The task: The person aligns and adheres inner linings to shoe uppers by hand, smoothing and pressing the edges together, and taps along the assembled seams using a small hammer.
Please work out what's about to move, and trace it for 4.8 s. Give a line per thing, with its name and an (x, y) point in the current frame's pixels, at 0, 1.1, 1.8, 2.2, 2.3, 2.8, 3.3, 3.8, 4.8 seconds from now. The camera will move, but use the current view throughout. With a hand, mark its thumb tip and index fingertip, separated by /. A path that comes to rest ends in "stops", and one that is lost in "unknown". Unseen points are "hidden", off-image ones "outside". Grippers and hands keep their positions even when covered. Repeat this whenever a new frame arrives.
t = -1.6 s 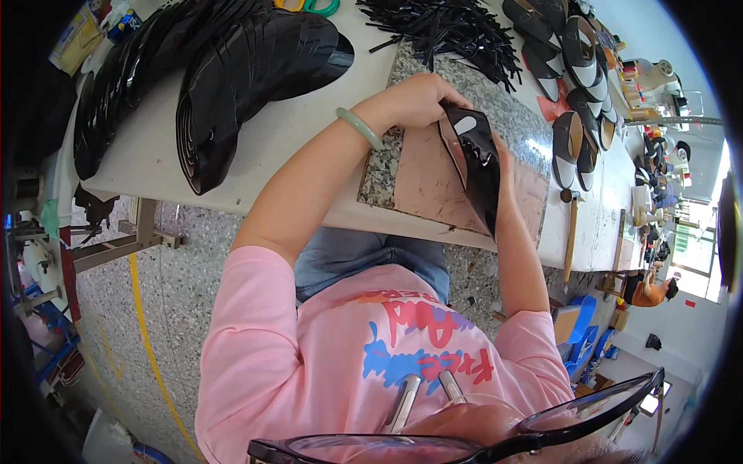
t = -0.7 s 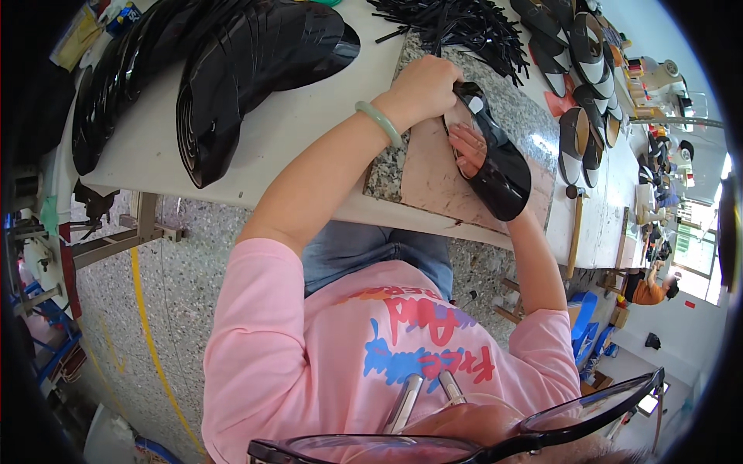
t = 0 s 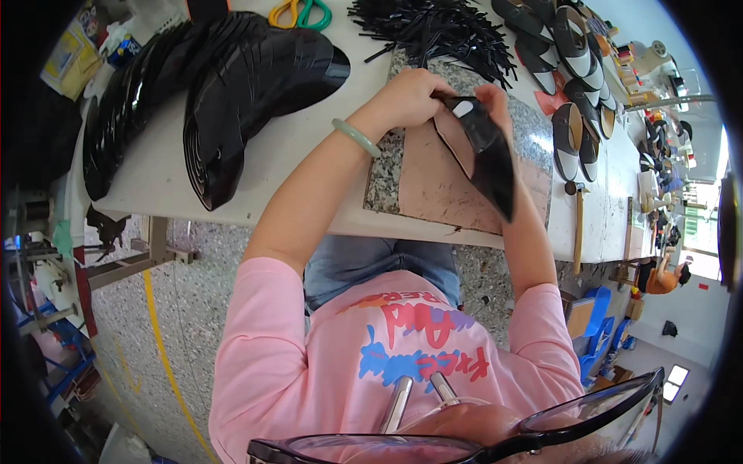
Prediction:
glossy black shoe upper with beige lining: (482, 148) (531, 127) (525, 143) (495, 149) (495, 149) (504, 140) (504, 167) (503, 174) (506, 163)
left hand: (432, 108)/(448, 95) (510, 162)/(504, 158) (506, 146)/(508, 151) (468, 137)/(488, 140) (468, 141)/(486, 140) (468, 156)/(483, 150) (466, 151)/(489, 154) stops
right hand: (460, 108)/(466, 87) (543, 166)/(531, 147) (521, 189)/(517, 182) (488, 179)/(492, 168) (491, 182)/(494, 170) (481, 182)/(497, 170) (505, 159)/(488, 184) (517, 170)/(506, 191) (522, 173)/(503, 195)

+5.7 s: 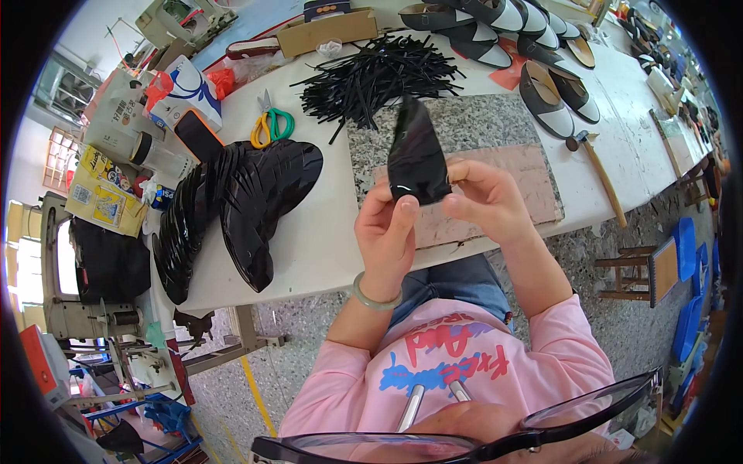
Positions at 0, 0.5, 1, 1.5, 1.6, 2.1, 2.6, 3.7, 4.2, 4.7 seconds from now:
glossy black shoe upper with beige lining: (417, 159) (347, 245) (339, 258) (317, 309) (318, 309) (352, 314) (355, 316) (354, 312) (354, 310) (375, 249)
left hand: (401, 203)/(408, 191) (336, 261)/(353, 240) (364, 302)/(357, 278) (354, 337)/(336, 310) (355, 338)/(336, 311) (363, 338)/(345, 307) (350, 347)/(342, 306) (361, 365)/(335, 310) (354, 359)/(332, 303) (345, 300)/(336, 260)
right hand: (446, 191)/(443, 195) (372, 264)/(373, 249) (387, 287)/(384, 277) (366, 316)/(360, 310) (368, 317)/(359, 311) (380, 303)/(373, 312) (376, 293)/(367, 306) (385, 287)/(368, 304) (378, 277)/(356, 301) (400, 299)/(392, 290)

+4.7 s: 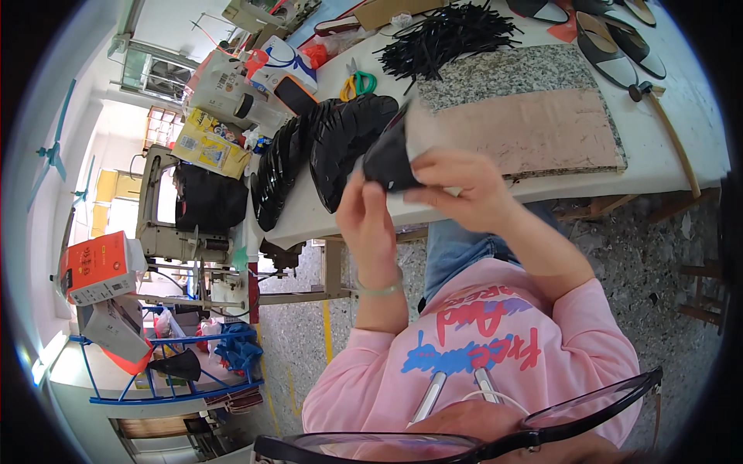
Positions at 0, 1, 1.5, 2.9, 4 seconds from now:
glossy black shoe upper with beige lining: (401, 148) (514, 122) (519, 117) (522, 122) (404, 159)
small wooden-handled hammer: (672, 136) (672, 136) (662, 114) (550, 123) (448, 133)
left hand: (370, 186)/(375, 162) (480, 107)/(469, 110) (503, 99)/(504, 91) (499, 102)/(500, 92) (421, 176)/(415, 163)
right hand: (422, 196)/(413, 184) (532, 207)/(519, 166) (658, 129)/(665, 116) (569, 151)/(546, 116) (495, 150)/(463, 137)

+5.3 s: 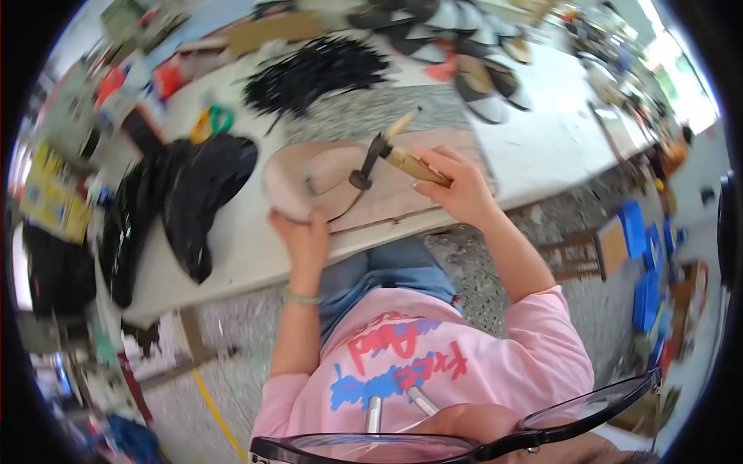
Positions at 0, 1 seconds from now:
glossy black shoe upper with beige lining: (313, 183) (477, 203)
small wooden-handled hammer: (412, 166) (556, 153)
left hand: (315, 212)/(284, 200) (451, 185)/(470, 182)
right hand: (426, 182)/(419, 152) (481, 292)/(488, 269)

